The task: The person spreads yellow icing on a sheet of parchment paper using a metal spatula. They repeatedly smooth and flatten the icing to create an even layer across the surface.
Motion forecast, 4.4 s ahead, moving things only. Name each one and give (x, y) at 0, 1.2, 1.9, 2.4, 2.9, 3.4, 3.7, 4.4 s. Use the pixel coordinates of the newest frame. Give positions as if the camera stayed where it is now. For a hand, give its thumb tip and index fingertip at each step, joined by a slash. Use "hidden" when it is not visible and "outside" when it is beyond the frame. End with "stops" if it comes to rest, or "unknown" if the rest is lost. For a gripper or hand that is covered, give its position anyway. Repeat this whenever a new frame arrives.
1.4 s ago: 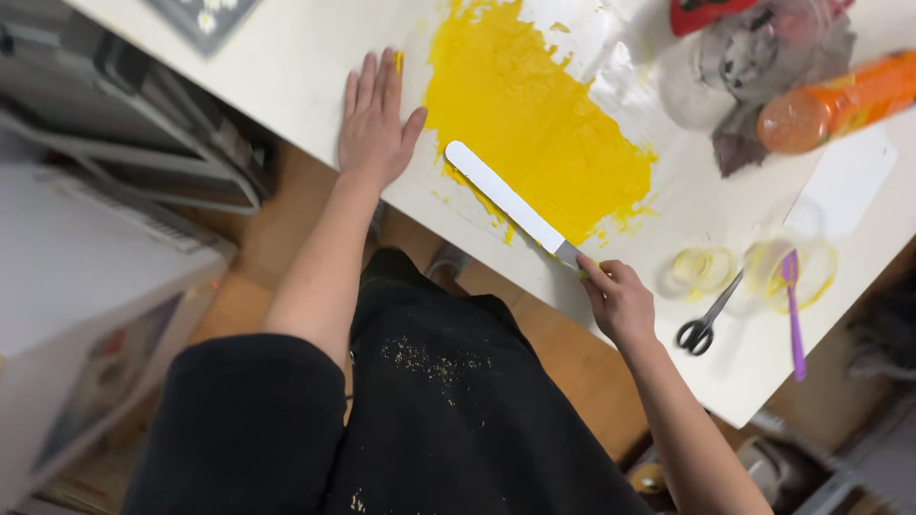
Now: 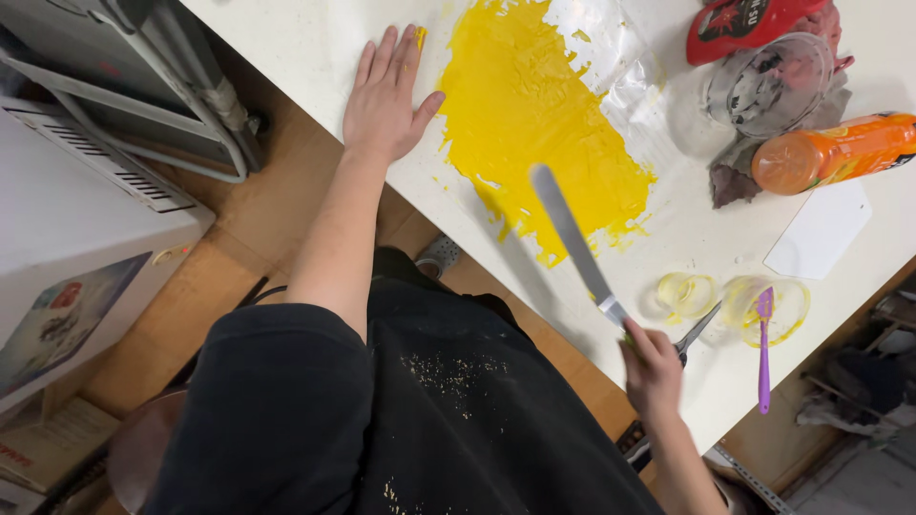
metal icing spatula with green handle: (587, 266) (532, 332) (455, 297) (436, 281) (412, 256) (418, 238) (418, 235) (380, 209)
left hand: (439, 93)/(414, 33) (452, 90)/(450, 25) (628, 105)/(654, 69) unknown
right hand: (621, 344)/(626, 320) (495, 386)/(489, 380) (405, 345)/(401, 344) (381, 336)/(380, 331) (362, 317)/(368, 316) (364, 303)/(371, 304) (362, 295)/(369, 296) (336, 274)/(344, 268)

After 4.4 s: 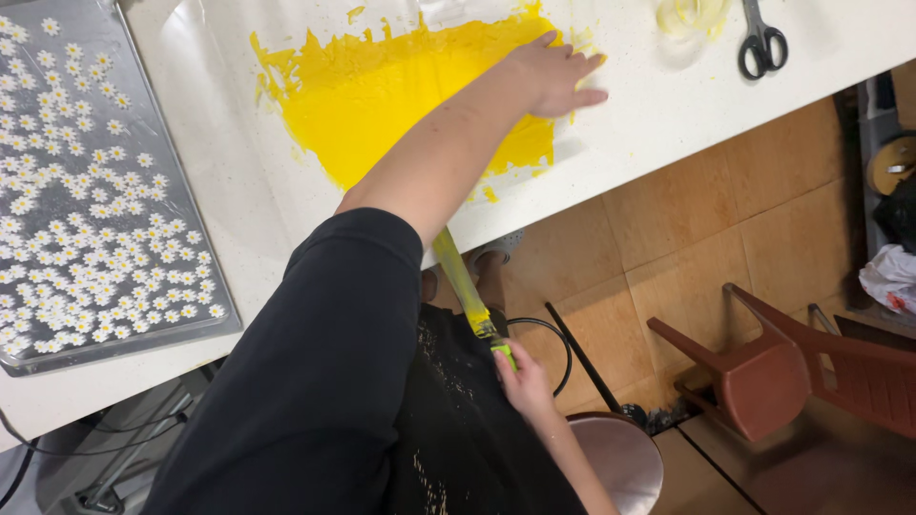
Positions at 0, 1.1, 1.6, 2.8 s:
metal icing spatula with green handle: (465, 290) (521, 298) (466, 276) (518, 258)
left hand: (603, 91)/(600, 52) (366, 250)/(342, 213) stops
right hand: (499, 355)/(498, 344) (559, 379)/(560, 351) (508, 360)/(506, 333) (568, 338)/(560, 309)

